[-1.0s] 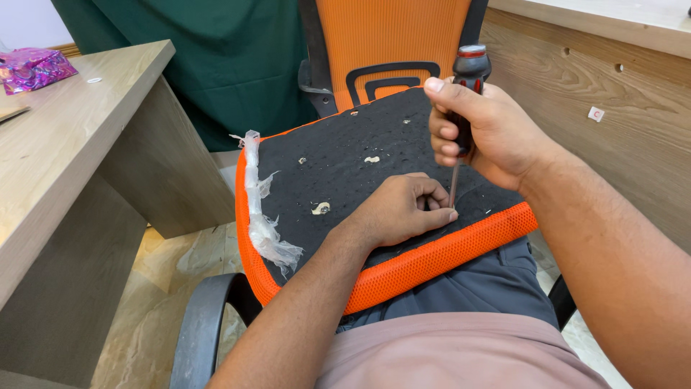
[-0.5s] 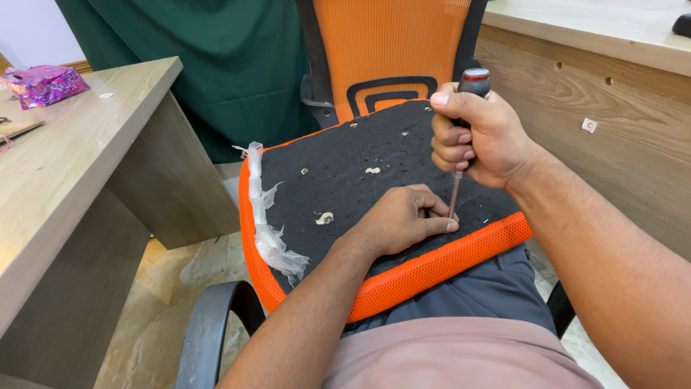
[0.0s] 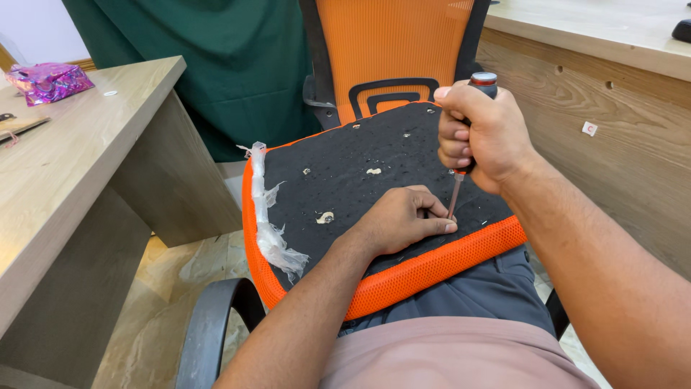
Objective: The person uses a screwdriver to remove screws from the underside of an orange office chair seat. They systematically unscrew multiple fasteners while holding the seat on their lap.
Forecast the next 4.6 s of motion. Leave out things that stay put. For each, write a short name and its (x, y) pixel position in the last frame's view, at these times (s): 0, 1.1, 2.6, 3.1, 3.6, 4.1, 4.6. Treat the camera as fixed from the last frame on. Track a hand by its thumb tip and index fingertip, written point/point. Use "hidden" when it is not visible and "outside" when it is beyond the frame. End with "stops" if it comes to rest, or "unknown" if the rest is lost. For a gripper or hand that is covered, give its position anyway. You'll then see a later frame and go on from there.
red and black screwdriver: (468, 147) (469, 146) (462, 140) (457, 143) (455, 139) (460, 139) (453, 139)
left hand: (454, 229)/(447, 224) (454, 229)/(440, 226) (459, 221)/(460, 207) (458, 222)/(456, 211) (458, 222)/(447, 217) stops
right hand: (443, 91)/(469, 121) (450, 87)/(469, 111) (443, 91)/(457, 120) (427, 121)/(455, 146) (427, 126)/(445, 150) (431, 110)/(456, 141) (419, 103)/(438, 125)

